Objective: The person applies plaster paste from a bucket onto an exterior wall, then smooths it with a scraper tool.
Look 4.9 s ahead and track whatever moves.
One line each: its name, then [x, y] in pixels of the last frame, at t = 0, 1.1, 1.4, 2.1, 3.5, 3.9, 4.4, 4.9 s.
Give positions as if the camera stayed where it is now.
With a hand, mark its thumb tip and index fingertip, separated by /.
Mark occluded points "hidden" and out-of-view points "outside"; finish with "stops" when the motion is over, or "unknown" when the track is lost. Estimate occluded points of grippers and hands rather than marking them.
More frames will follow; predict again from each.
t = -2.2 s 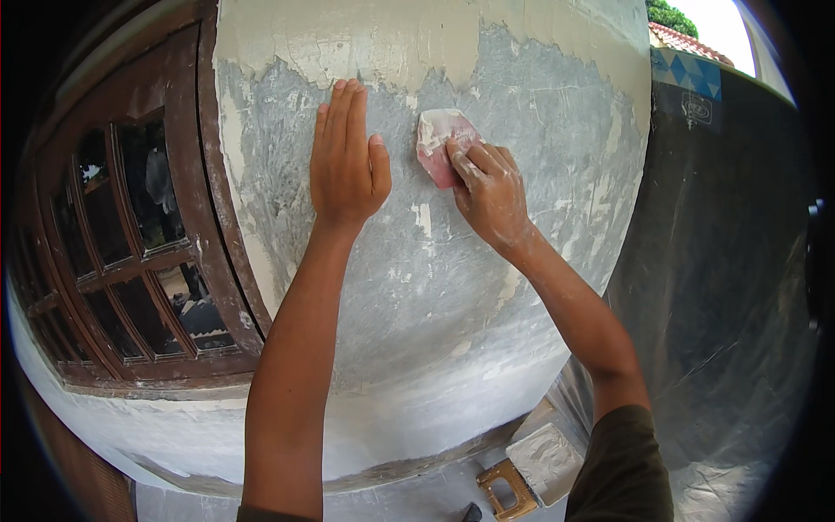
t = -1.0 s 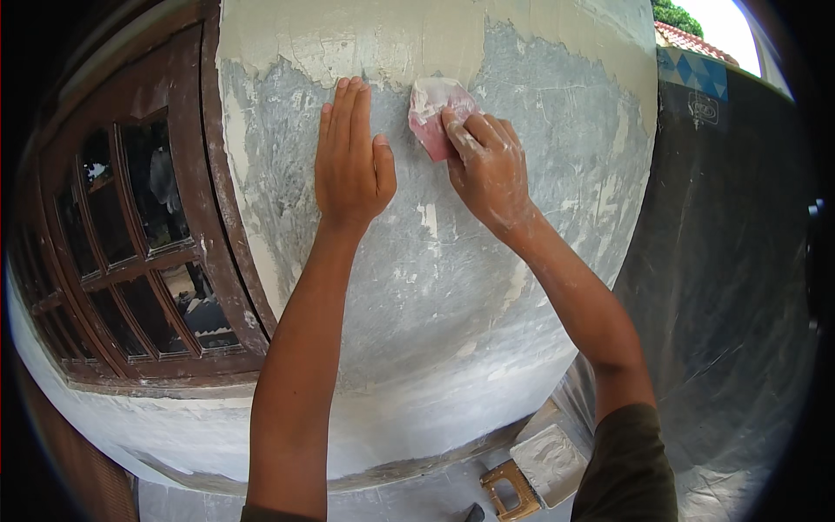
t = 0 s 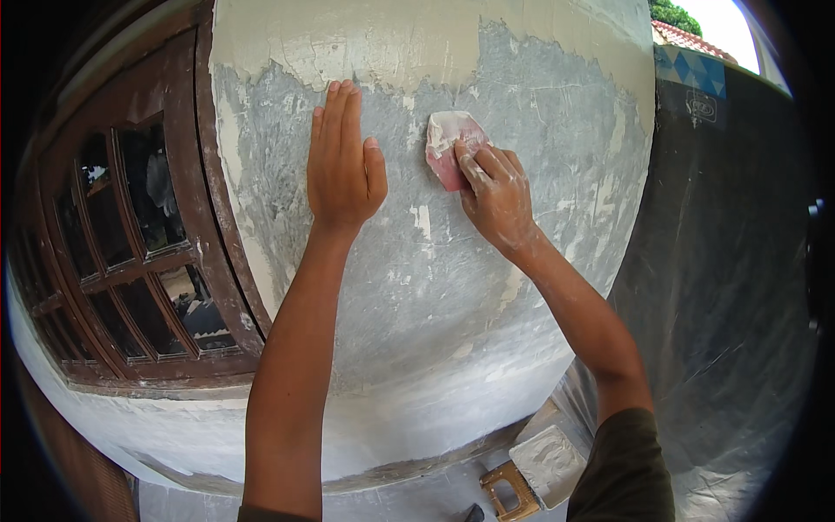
pink plastic plaster scraper: [454, 147] [437, 143] [469, 14] [473, 64] [461, 58] [431, 148] [422, 134] [452, 136]
right hand: [471, 166]/[460, 132] [454, 154]/[444, 124] [479, 45]/[474, 17] [488, 97]/[478, 62] [472, 95]/[463, 59] [445, 163]/[435, 134] [440, 149]/[425, 117] [465, 154]/[454, 124]

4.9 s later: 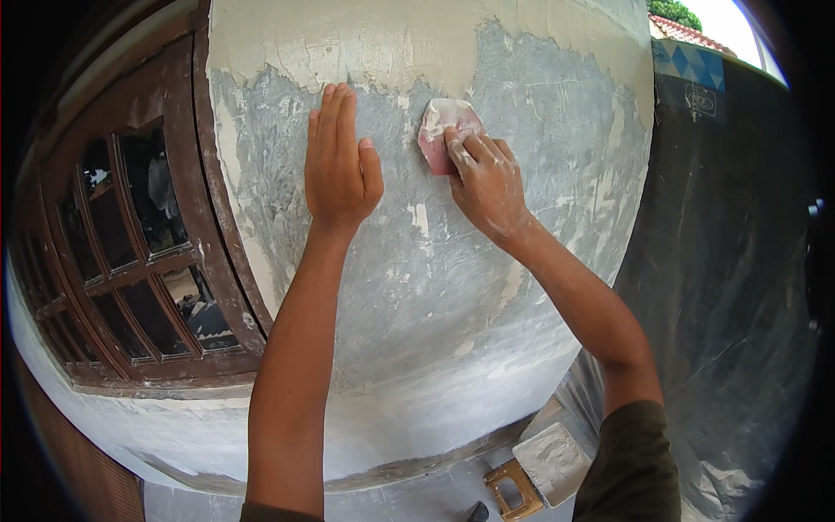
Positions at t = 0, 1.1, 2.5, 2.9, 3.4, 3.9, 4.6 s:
pink plastic plaster scraper: [447, 134] [443, 105] [470, 20] [462, 48] [442, 77] [425, 113] [462, 26]
right hand: [461, 151]/[449, 122] [454, 126]/[447, 99] [480, 52]/[473, 25] [471, 83]/[463, 51] [455, 110]/[443, 74] [441, 138]/[427, 100] [473, 63]/[462, 37]

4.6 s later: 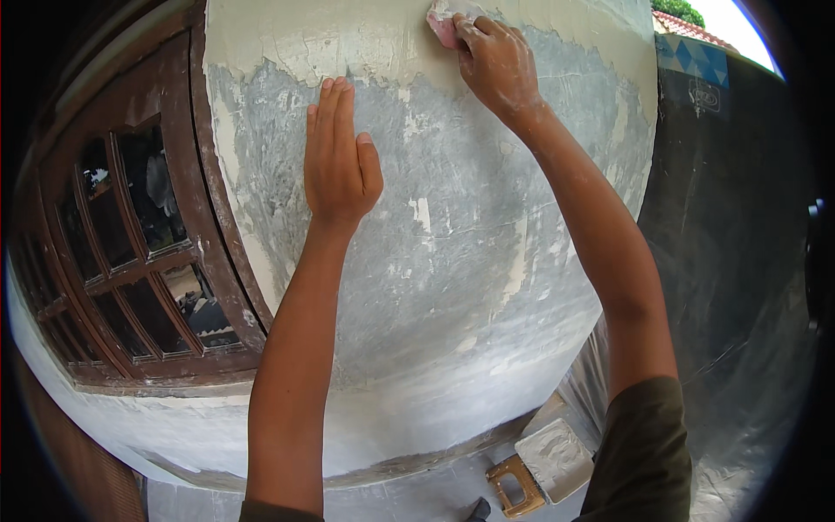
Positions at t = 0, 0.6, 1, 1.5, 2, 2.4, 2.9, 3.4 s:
pink plastic plaster scraper: [453, 21] [413, 44] [429, 24] [444, 37] [473, 215] [566, 316] [584, 432] [537, 486]
right hand: [465, 57]/[453, 32] [425, 65]/[413, 39] [443, 55]/[431, 22] [453, 67]/[444, 34] [487, 244]/[479, 210] [568, 326]/[559, 323] [580, 436]/[576, 433] [534, 491]/[536, 486]

